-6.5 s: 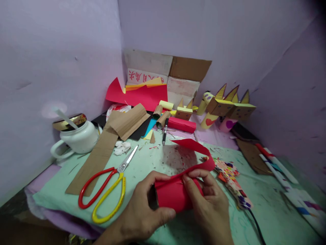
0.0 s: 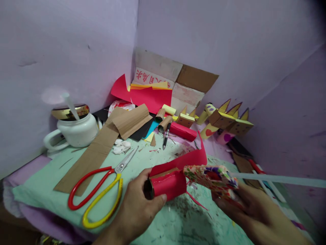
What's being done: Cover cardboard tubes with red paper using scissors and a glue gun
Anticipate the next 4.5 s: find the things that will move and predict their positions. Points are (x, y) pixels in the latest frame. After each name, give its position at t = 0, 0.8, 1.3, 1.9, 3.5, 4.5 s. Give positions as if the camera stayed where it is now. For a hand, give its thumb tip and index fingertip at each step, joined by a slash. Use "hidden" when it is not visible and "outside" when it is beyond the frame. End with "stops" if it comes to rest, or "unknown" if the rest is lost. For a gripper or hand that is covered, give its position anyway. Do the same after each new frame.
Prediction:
cardboard tube wrapped in red paper: (166, 185) (166, 185) (163, 179) (176, 191) (171, 192) (182, 197)
colorful patterned glue gun: (215, 180) (224, 179) (218, 175) (223, 180) stops
left hand: (165, 196)/(162, 172) (166, 194)/(161, 173) (165, 188)/(157, 166) (178, 204)/(170, 166) (163, 185)/(164, 174) (177, 218)/(169, 185)
right hand: (213, 195)/(199, 175) (224, 191)/(220, 191) (225, 182)/(226, 180) (197, 194)/(182, 176) (201, 198)/(180, 169) (189, 207)/(174, 179)

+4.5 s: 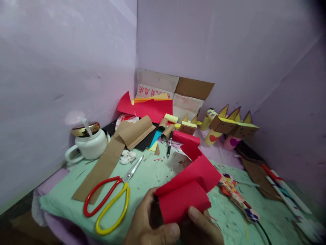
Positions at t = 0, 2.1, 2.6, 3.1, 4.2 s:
cardboard tube wrapped in red paper: (183, 203) (214, 236) (203, 232) (194, 228) (195, 212)
scissors with red and yellow handles: (116, 188) (116, 188) (124, 185) (126, 197) (126, 197)
left hand: (177, 221)/(173, 193) (188, 190)/(184, 187) (123, 193)/(125, 179) (197, 243)/(190, 213) (184, 210)/(172, 185)
right hand: (190, 212)/(177, 186) (207, 242)/(196, 212) unknown

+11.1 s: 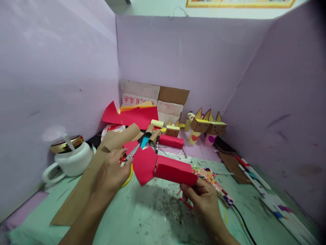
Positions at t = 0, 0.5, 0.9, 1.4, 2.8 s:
cardboard tube wrapped in red paper: (175, 171) (168, 185) (163, 197) (178, 176) (161, 172)
left hand: (132, 160)/(131, 154) (161, 191)/(161, 190) (154, 188)/(154, 192) (131, 162)/(131, 157) (155, 192)/(155, 179)
right hand: (179, 184)/(179, 186) (182, 195)/(172, 199) (182, 186)/(171, 175) (179, 174)/(176, 166) (182, 178)/(184, 179)

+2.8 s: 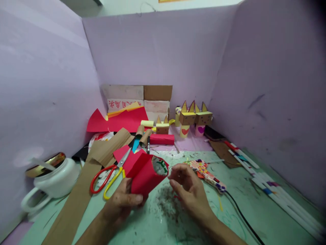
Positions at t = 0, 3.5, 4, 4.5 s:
cardboard tube wrapped in red paper: (149, 175) (172, 190) (169, 192) (168, 192)
scissors with red and yellow handles: (114, 173) hidden (134, 209) (130, 210)
right hand: (170, 177)/(174, 178) (175, 194)/(182, 164) (173, 198)/(181, 167) (175, 197)/(181, 166)

